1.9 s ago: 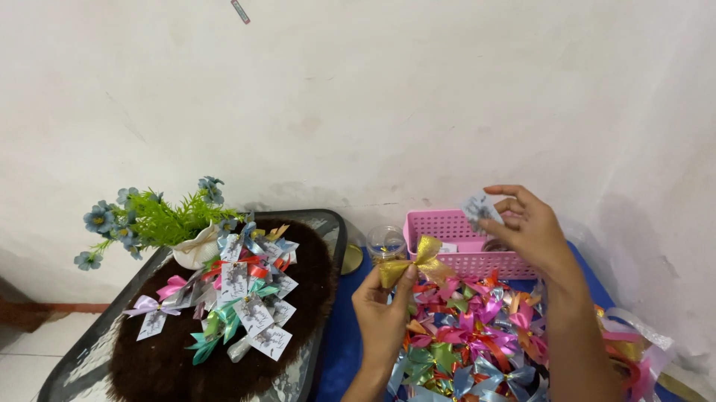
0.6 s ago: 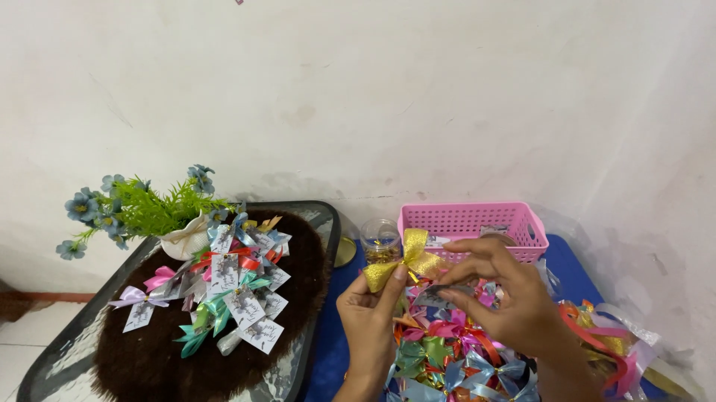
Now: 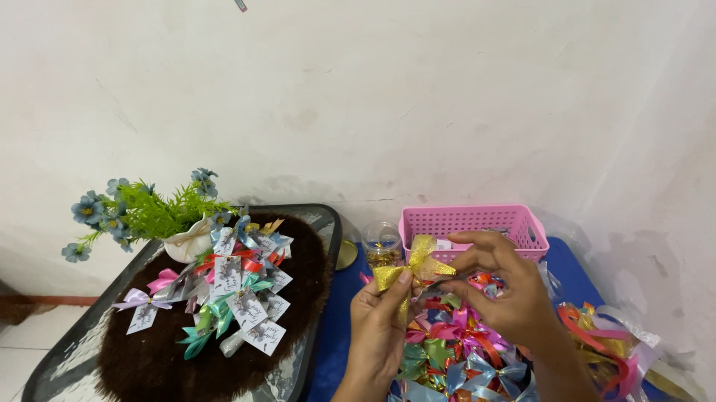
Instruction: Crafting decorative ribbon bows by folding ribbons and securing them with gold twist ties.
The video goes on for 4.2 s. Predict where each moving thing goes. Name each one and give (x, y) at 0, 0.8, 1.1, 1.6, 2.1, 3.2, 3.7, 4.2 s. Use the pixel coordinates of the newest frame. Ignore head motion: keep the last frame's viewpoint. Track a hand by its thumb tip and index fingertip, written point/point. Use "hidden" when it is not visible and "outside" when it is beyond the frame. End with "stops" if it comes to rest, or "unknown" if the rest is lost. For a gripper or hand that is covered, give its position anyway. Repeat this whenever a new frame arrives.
gold ribbon bow: (412, 269) (419, 276) (419, 275) (425, 273) (425, 274) (415, 271) (423, 278) (439, 269)
printed paper tag: (432, 289) (440, 292) (440, 294) (443, 291) (439, 298) (432, 305) (444, 297) (454, 294)
left hand: (410, 275)/(410, 274) (418, 281)/(419, 288) (416, 280)/(417, 284) (421, 281)/(424, 277) (421, 283)/(429, 282) (414, 282)/(418, 273) (423, 285)/(432, 292) (431, 291)/(442, 281)
right hand: (442, 290)/(452, 238) (447, 292)/(451, 235) (449, 290)/(452, 236) (449, 289)/(458, 229) (456, 292)/(426, 273) (442, 291)/(444, 283) (449, 288)/(449, 287) (453, 274)/(456, 272)

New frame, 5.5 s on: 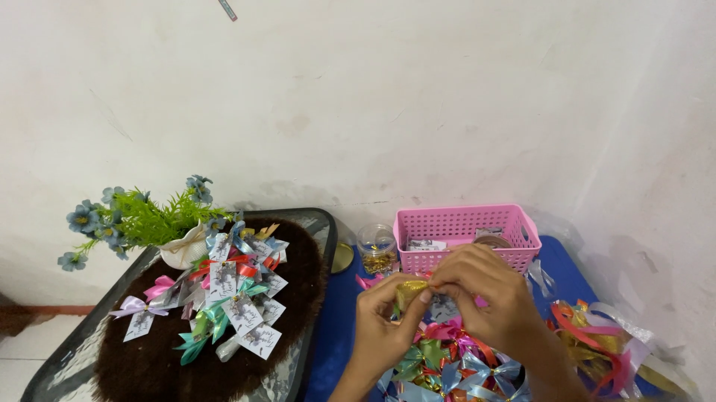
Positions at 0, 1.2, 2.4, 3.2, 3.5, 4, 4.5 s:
gold ribbon bow: (413, 290) (411, 278) (421, 294) (425, 278) (417, 281) (423, 274) (420, 272)
printed paper tag: (443, 306) (441, 303) (440, 305) (437, 293) (440, 300) (434, 301) (429, 298)
left hand: (431, 291)/(434, 292) (428, 286)/(422, 273) (431, 291)/(431, 288) (423, 285)/(418, 283) (434, 291)/(415, 264) (421, 277)/(423, 279) (416, 274)/(414, 277)
right hand: (435, 283)/(434, 287) (433, 279)/(431, 274) (442, 286)/(436, 284) (469, 260)/(455, 224) (438, 274)/(443, 269) (430, 278)/(433, 269) (429, 280)/(425, 244)

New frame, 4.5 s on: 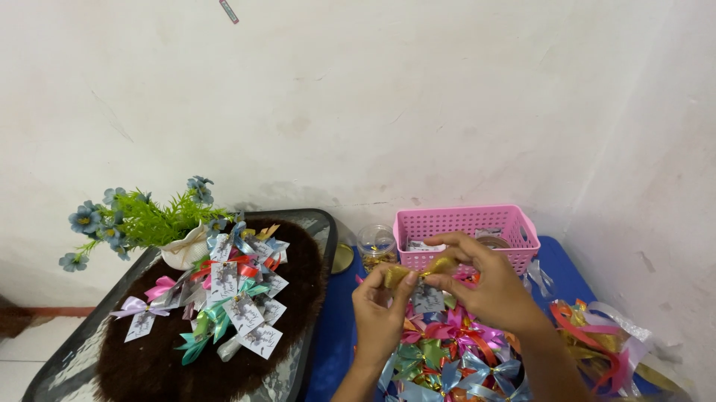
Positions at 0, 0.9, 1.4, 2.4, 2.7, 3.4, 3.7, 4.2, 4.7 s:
gold ribbon bow: (418, 272) (345, 253) (214, 252) (209, 243) stops
printed paper tag: (427, 298) (363, 271) (229, 246) (219, 261) stops
left hand: (415, 274)/(413, 277) (355, 265)/(361, 258) (342, 264)/(345, 256) (351, 265)/(354, 261) (348, 267)/(351, 263) (350, 266)/(354, 264) (363, 264)/(370, 263) (422, 281)/(425, 296) (416, 275)/(420, 291)
right hand: (427, 280)/(423, 245) (373, 269)/(379, 262) (241, 247)/(229, 240) (446, 217)/(436, 206) (517, 235)/(512, 225) (487, 250)/(468, 236) (443, 302)/(431, 283) (519, 275)/(520, 282) (548, 285)/(539, 279)

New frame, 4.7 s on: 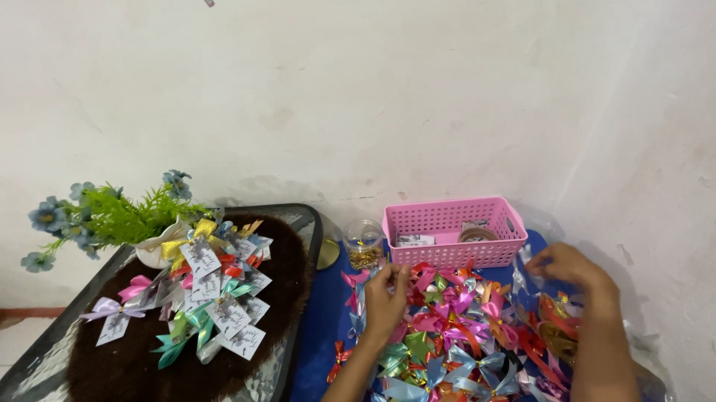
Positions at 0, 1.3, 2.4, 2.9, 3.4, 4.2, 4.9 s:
silver-white ribbon strip: (521, 268) (441, 268) (510, 267) (513, 260) (441, 244) (446, 236) (437, 250)
left hand: (406, 267)/(410, 282) (449, 272)/(447, 260) (473, 310)/(461, 320) (462, 284)/(471, 279) (442, 261)/(444, 257) (439, 258)/(433, 248) (425, 254)/(395, 240)
right hand: (534, 275)/(526, 269) (461, 251)/(456, 237) (548, 206)/(531, 205) (525, 221)/(503, 197) (449, 253)/(450, 215) (450, 239)/(462, 216) (449, 249)/(457, 215)

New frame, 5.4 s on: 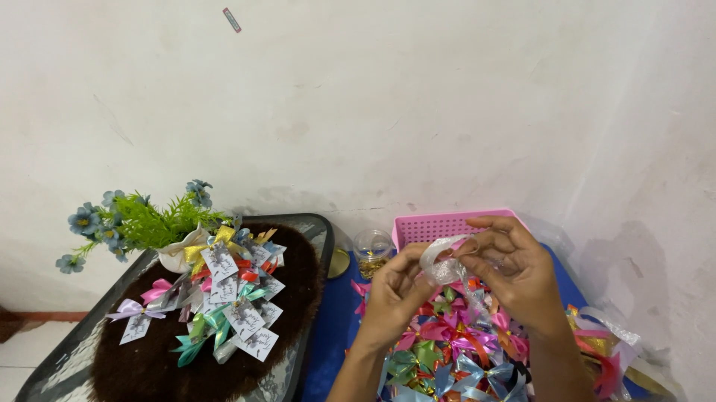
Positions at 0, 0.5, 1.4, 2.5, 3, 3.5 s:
silver-white ribbon strip: (445, 261) (434, 246) (427, 241) (433, 257) (435, 257) (441, 261)
left hand: (440, 278)/(442, 254) (424, 258)/(410, 259) (443, 268)/(415, 246) (439, 265)/(433, 252) (435, 263)/(403, 252) (444, 264)/(438, 262)
right hand: (463, 259)/(469, 225) (454, 267)/(465, 226) (447, 256)/(454, 219) (452, 253)/(448, 255) (443, 263)/(445, 262) (449, 256)/(447, 255)

